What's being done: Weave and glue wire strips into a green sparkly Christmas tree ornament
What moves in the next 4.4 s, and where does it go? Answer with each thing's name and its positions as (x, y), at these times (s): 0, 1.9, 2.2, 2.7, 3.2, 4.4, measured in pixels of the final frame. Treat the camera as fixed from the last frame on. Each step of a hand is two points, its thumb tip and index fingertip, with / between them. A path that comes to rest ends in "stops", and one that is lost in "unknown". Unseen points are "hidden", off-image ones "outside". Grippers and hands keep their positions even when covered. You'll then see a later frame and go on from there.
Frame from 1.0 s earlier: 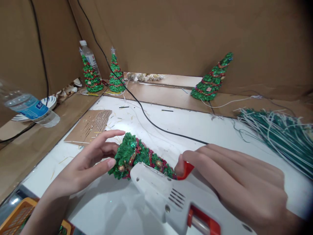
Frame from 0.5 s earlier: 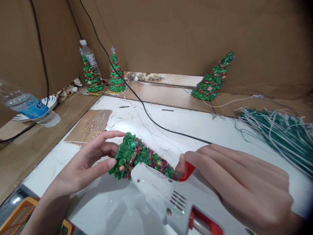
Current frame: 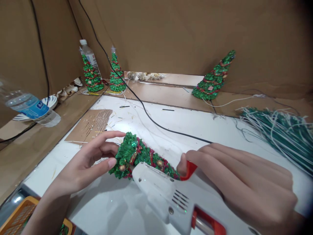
white hot glue gun with red trigger: (187, 200) (187, 193) (189, 192) (196, 185) (191, 170) (192, 172)
right hand: (196, 162)/(190, 161) (199, 154)/(191, 160) (204, 161)/(193, 161) (202, 154)/(192, 161) (186, 156)/(188, 162) (186, 158)/(191, 163)

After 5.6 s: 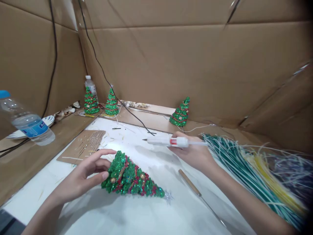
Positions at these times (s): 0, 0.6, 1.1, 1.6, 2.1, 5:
white hot glue gun with red trigger: (168, 141) (163, 149) (163, 157) (160, 158) stops
green sparkly Christmas tree ornament: (131, 178) (128, 183) (125, 186) (124, 185) (122, 189) (122, 189)
left hand: (107, 171)/(116, 152) (106, 174)/(115, 156) (104, 179)/(115, 154) (104, 179)/(115, 153) (105, 180)/(101, 168) (104, 182)/(97, 173)
right hand: (171, 144)/(173, 145) (174, 150)/(169, 145) (186, 157)/(179, 146) (209, 168)/(204, 161) (201, 164)/(202, 162) unknown

